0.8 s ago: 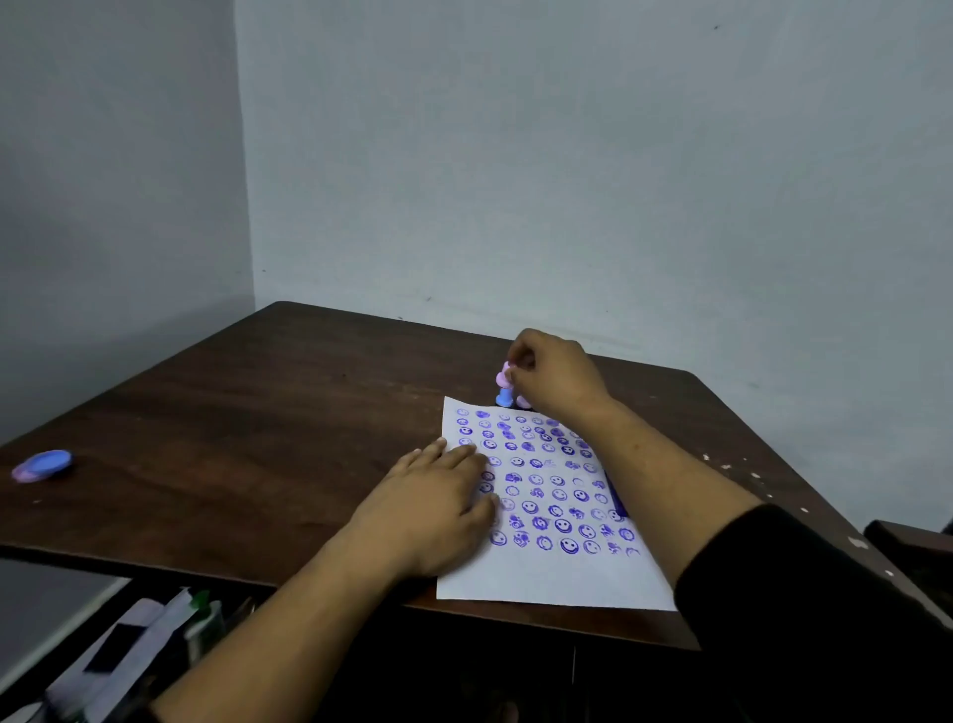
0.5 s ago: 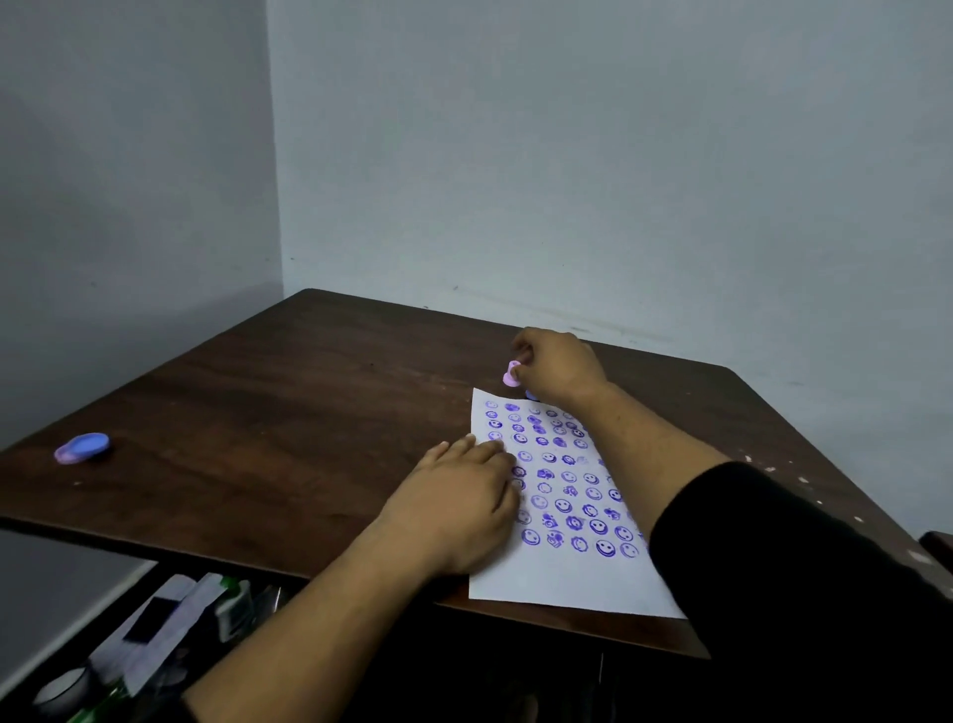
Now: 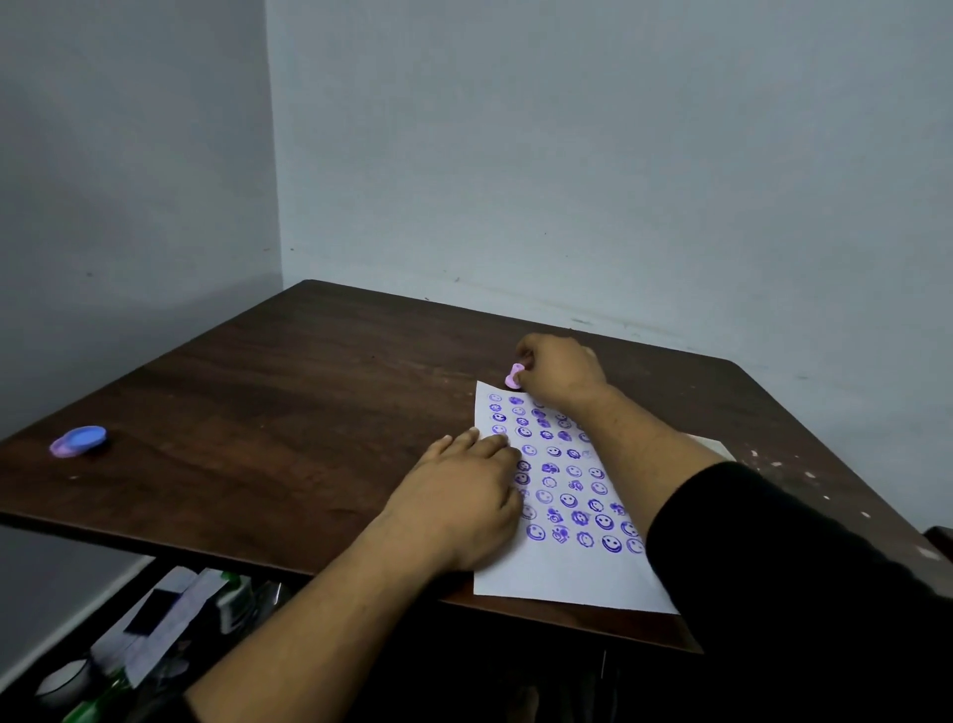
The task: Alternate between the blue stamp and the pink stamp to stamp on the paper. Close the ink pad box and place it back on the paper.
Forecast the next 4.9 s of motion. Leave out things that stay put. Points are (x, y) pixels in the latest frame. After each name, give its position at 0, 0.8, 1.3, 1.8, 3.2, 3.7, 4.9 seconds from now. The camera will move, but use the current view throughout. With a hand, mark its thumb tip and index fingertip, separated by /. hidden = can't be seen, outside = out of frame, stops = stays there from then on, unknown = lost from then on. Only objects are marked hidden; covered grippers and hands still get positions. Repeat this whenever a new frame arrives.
blue ink pad box with white lid: (713, 447) (713, 447) (739, 485) (739, 482) (783, 516) (801, 515) (671, 519)
right hand: (521, 369)/(520, 350) (708, 425)/(679, 423) (712, 443)/(687, 436) (721, 420)/(690, 422) (727, 532)/(718, 451) (733, 524)/(728, 447) (608, 534)/(607, 453)

